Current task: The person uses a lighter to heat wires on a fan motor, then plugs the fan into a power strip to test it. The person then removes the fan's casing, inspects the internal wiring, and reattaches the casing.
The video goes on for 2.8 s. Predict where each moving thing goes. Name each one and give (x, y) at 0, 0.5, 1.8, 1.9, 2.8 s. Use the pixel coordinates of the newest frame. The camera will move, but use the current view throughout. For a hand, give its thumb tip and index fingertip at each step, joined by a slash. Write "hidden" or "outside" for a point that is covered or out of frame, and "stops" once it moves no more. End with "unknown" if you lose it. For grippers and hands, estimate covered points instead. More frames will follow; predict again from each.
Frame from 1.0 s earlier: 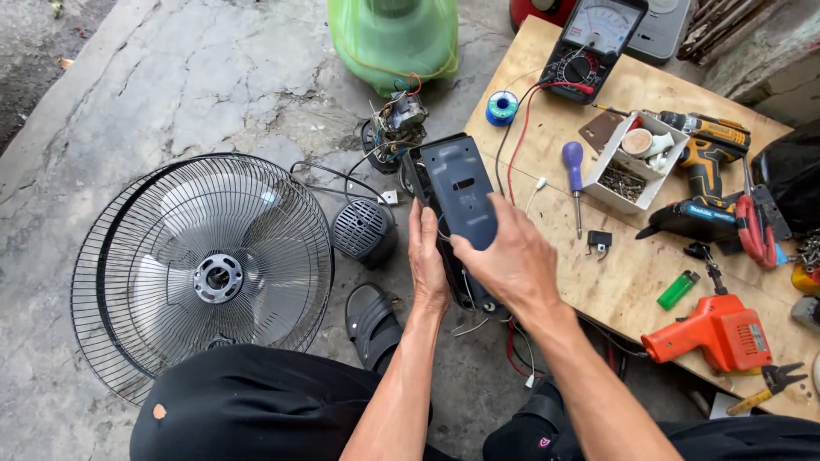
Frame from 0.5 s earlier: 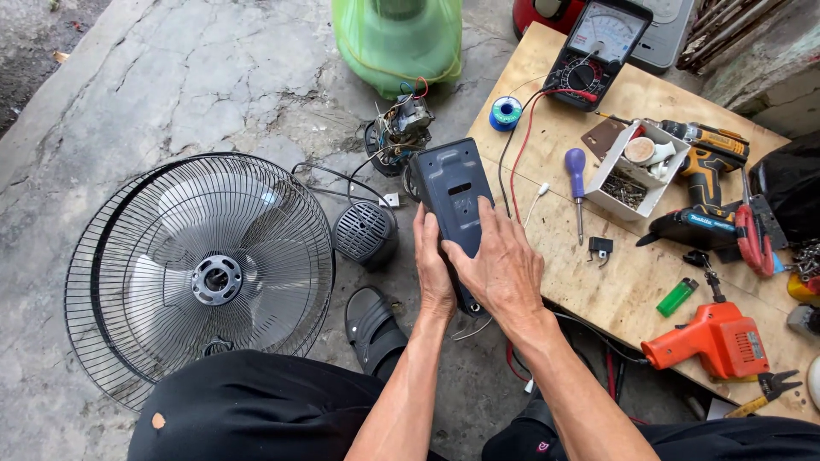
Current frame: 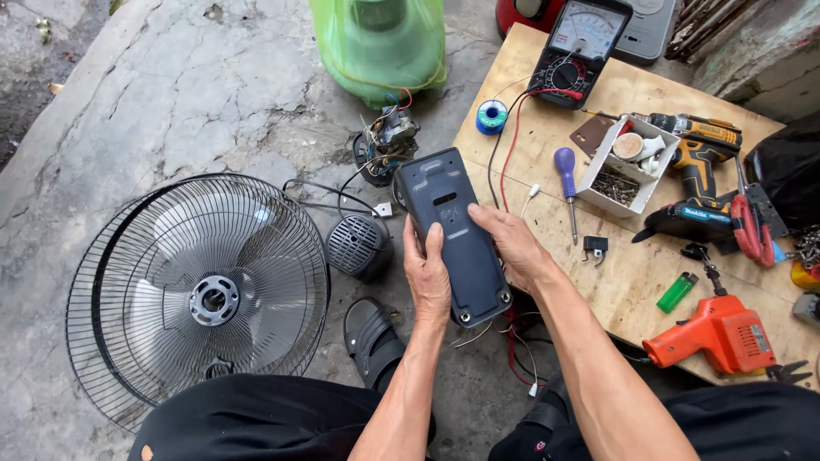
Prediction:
black fan control housing: (423, 243) (430, 246) (438, 237) (438, 238) (444, 242)
white box of screws: (628, 166) (628, 166) (645, 172) (650, 173) (545, 142)
left hand: (440, 222)/(414, 207) (454, 228)/(417, 223) (457, 222)/(446, 220) (466, 219)/(450, 224) (464, 227)/(452, 226)
right hand: (467, 209)/(461, 208) (465, 208)/(465, 212) (616, 196)/(616, 209) (617, 196)/(613, 211) (518, 166)/(514, 181)

